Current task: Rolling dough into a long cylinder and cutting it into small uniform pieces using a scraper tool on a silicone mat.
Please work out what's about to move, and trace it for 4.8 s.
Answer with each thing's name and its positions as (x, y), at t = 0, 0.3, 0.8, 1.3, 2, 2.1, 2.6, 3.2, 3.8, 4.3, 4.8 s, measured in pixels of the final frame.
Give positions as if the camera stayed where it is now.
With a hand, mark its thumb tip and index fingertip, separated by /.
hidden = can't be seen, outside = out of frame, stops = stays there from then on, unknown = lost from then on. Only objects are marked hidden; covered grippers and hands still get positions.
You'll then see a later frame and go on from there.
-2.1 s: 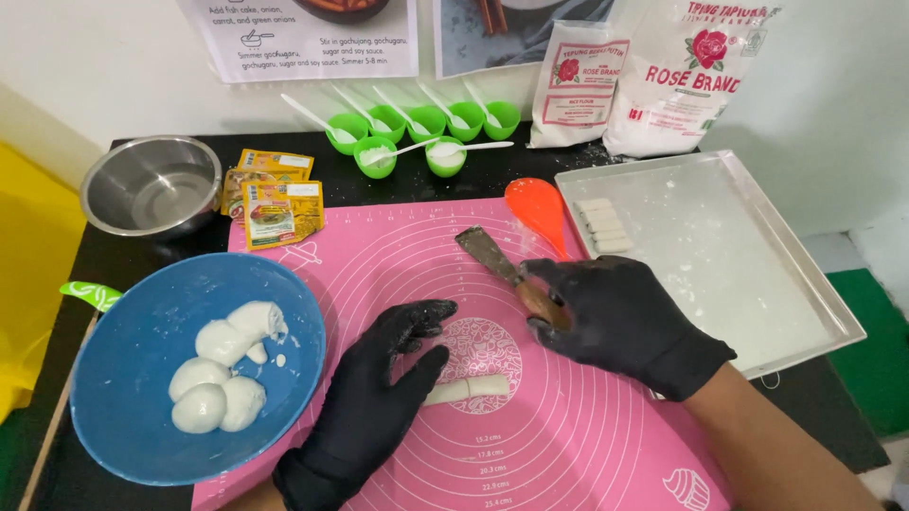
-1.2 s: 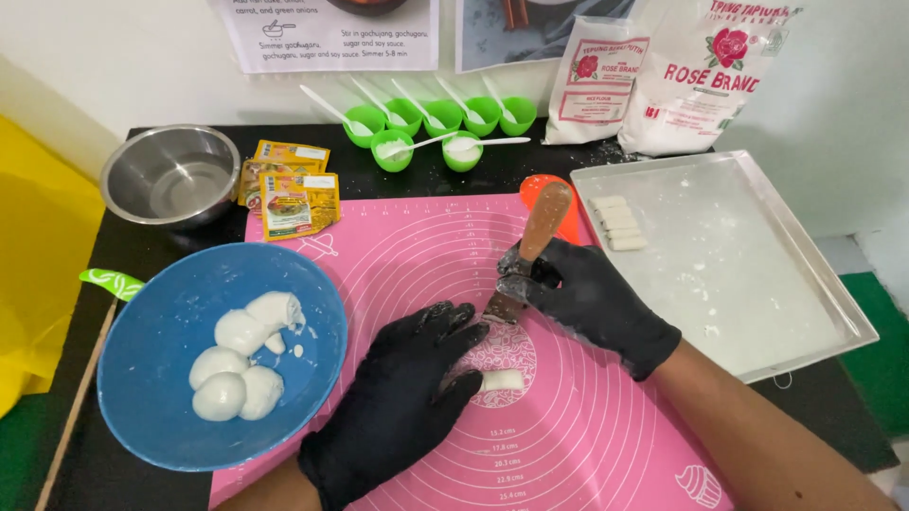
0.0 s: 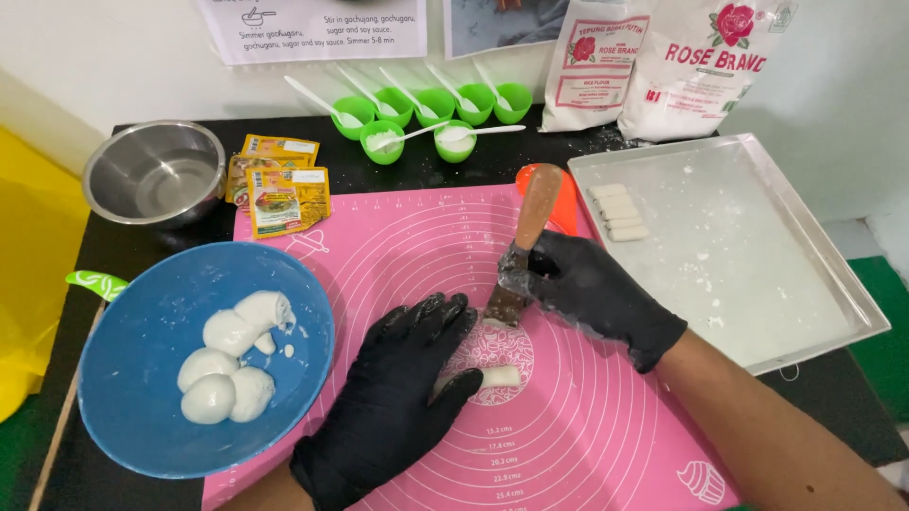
metal scraper with wooden handle: (520, 251) (527, 249) (533, 269) (512, 270) (513, 254) (509, 264) (510, 286) (508, 280) (509, 278) (520, 270) (502, 291)
left hand: (475, 377)/(472, 315) (474, 377)/(472, 316) (472, 376)/(471, 316) (450, 348)/(464, 298) (456, 353)/(466, 298) (457, 353)/(467, 298) (458, 354)/(466, 297) (456, 353)/(466, 299) stops
right hand: (517, 278)/(506, 265) (528, 279)/(516, 267) (545, 293)/(528, 290) (510, 288)/(499, 276) (513, 285)/(496, 266) (507, 294)/(495, 281) (506, 315)/(502, 310) (505, 310)/(500, 306) (510, 311)/(497, 301) (518, 304)/(509, 295) (508, 328)/(494, 310)

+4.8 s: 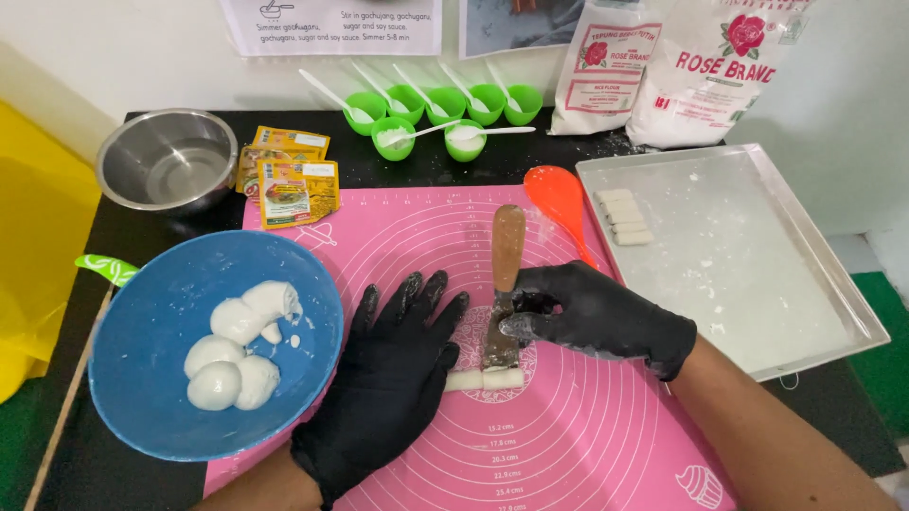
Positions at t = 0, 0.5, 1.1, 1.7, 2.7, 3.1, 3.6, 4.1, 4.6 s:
metal scraper with wooden handle: (504, 291) (503, 290) (509, 289) (504, 297) (514, 299) (513, 305) (510, 322) (521, 356) (546, 245)
small white dough cylinder: (503, 379) (503, 379) (508, 380) (506, 384) (508, 385) (508, 391) (514, 408) (550, 442) (490, 342)
left hand: (450, 351)/(468, 298) (452, 349)/(468, 299) (454, 350)/(469, 296) (458, 353)/(469, 295) (462, 353)/(469, 295) (462, 356)/(470, 295) (463, 353)/(470, 295) (483, 363)/(498, 323) (459, 336)/(492, 320)
right hand: (509, 327)/(496, 309) (509, 327)/(495, 307) (517, 325)/(498, 304) (517, 330)/(494, 307) (518, 338)/(506, 316) (517, 344)/(509, 327) (519, 360)/(501, 338) (540, 388)/(516, 369) (534, 291)/(526, 271)

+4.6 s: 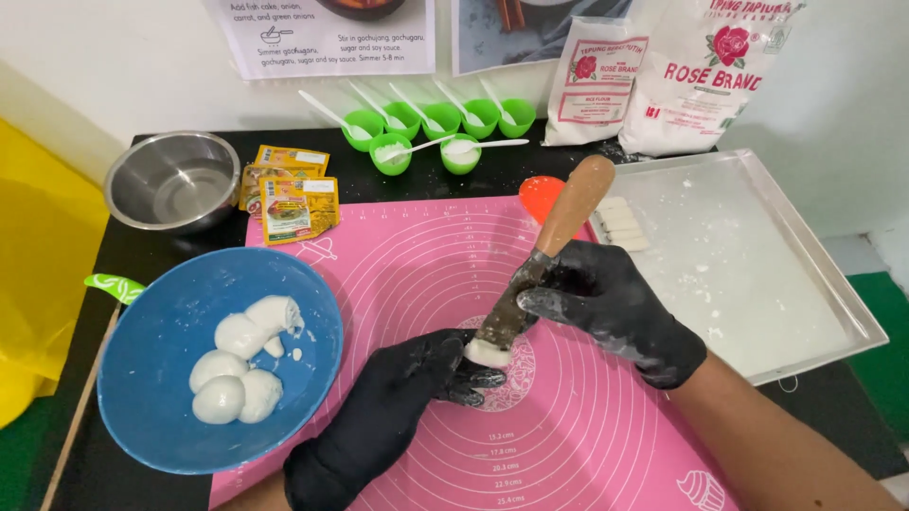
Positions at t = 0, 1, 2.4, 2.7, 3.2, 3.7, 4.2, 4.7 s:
metal scraper with wooden handle: (541, 257) (519, 359) (506, 385) (507, 386) (553, 324) (528, 236) stops
small white dough cylinder: (487, 353) (460, 326) (452, 327) (453, 328) (468, 338) stops
left hand: (457, 348)/(489, 332) (462, 348)/(473, 315) (455, 343)/(480, 325) (449, 341)/(470, 322) (454, 350)/(477, 326) stops
right hand: (530, 302)/(522, 283) (516, 353)/(500, 329) (499, 372)/(493, 343) (498, 376)/(493, 343) (530, 327)/(527, 291) (547, 262)/(539, 241) (546, 261)/(537, 241) (539, 262)/(536, 238)

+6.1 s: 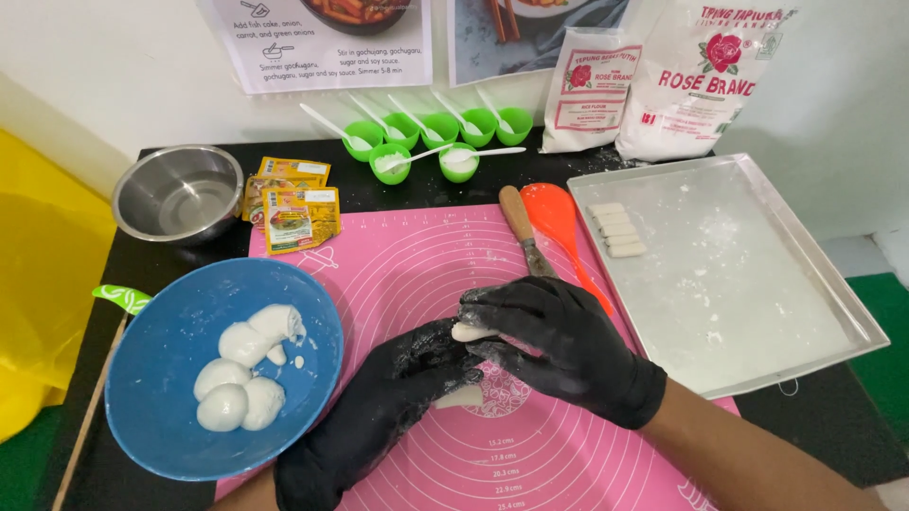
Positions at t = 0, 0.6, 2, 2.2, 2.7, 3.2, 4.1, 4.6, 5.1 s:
small white dough cylinder: (474, 331) (469, 335) (466, 334) (458, 335) (453, 336) (462, 337) (470, 337) (473, 344) (463, 347)
left hand: (475, 367)/(494, 323) (472, 365)/(487, 326) (447, 339)/(459, 295) (460, 353)/(461, 303) (457, 350)/(461, 304) (454, 347)/(467, 316) (450, 343)/(462, 295) (447, 341)/(466, 296) (457, 351)/(465, 305)

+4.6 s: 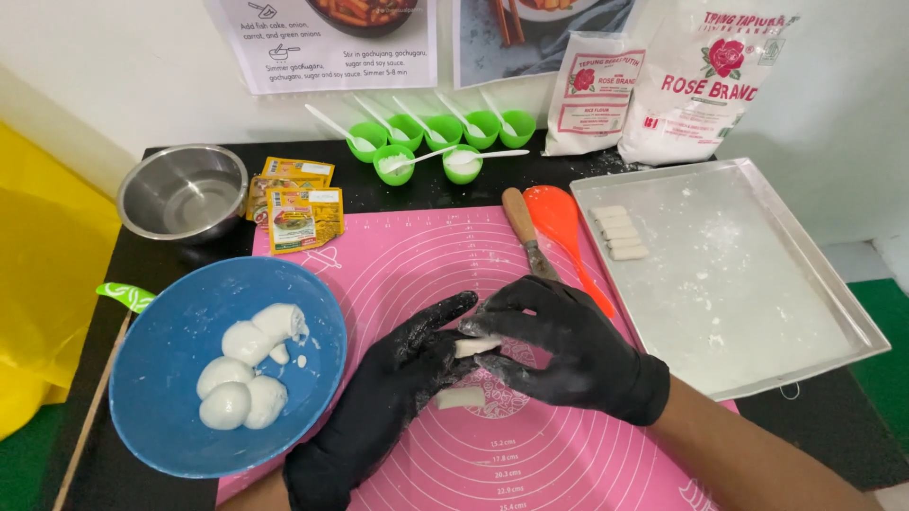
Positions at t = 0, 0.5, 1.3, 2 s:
small white dough cylinder: (477, 345) (467, 348) (462, 361) (462, 360)
left hand: (451, 341)/(470, 297) (461, 351)/(468, 306) (477, 369)/(478, 328) (474, 365)/(475, 319)

